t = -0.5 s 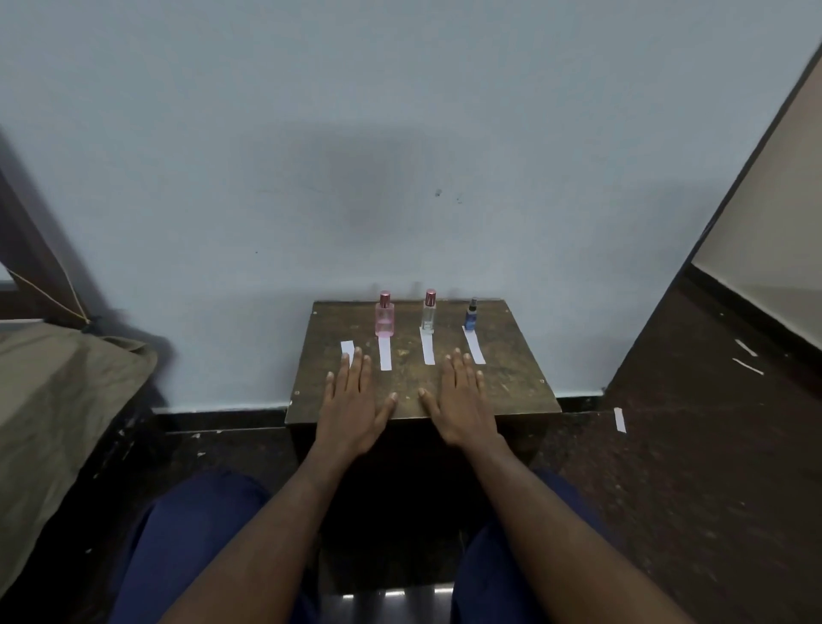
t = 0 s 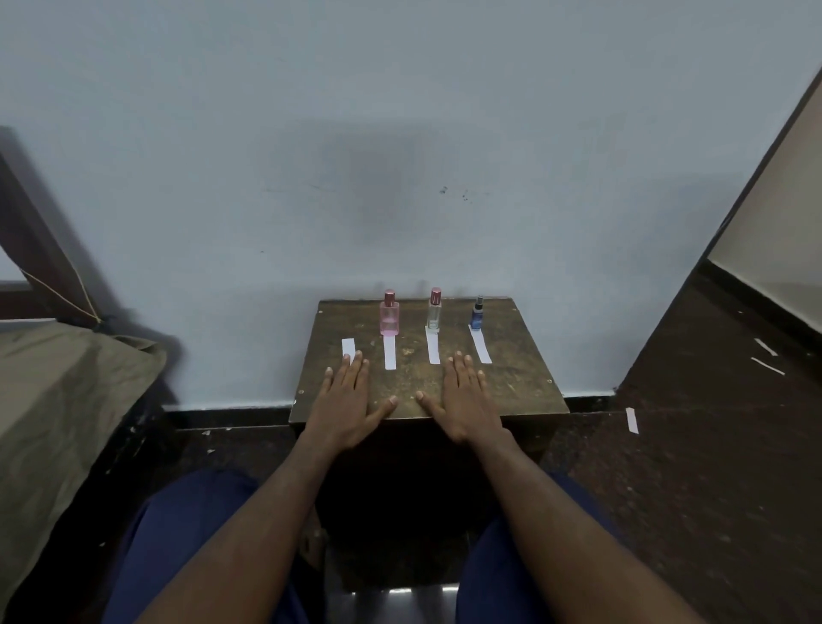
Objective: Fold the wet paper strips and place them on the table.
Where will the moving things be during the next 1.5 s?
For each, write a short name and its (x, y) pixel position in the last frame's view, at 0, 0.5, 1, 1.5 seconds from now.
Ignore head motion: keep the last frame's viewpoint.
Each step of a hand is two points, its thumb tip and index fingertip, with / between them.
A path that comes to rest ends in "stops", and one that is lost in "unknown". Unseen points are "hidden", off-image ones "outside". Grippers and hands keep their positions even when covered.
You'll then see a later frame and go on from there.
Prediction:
left hand: (395, 396)/(363, 359) (384, 383)/(362, 347) (405, 379)/(369, 345) (407, 379)/(370, 341)

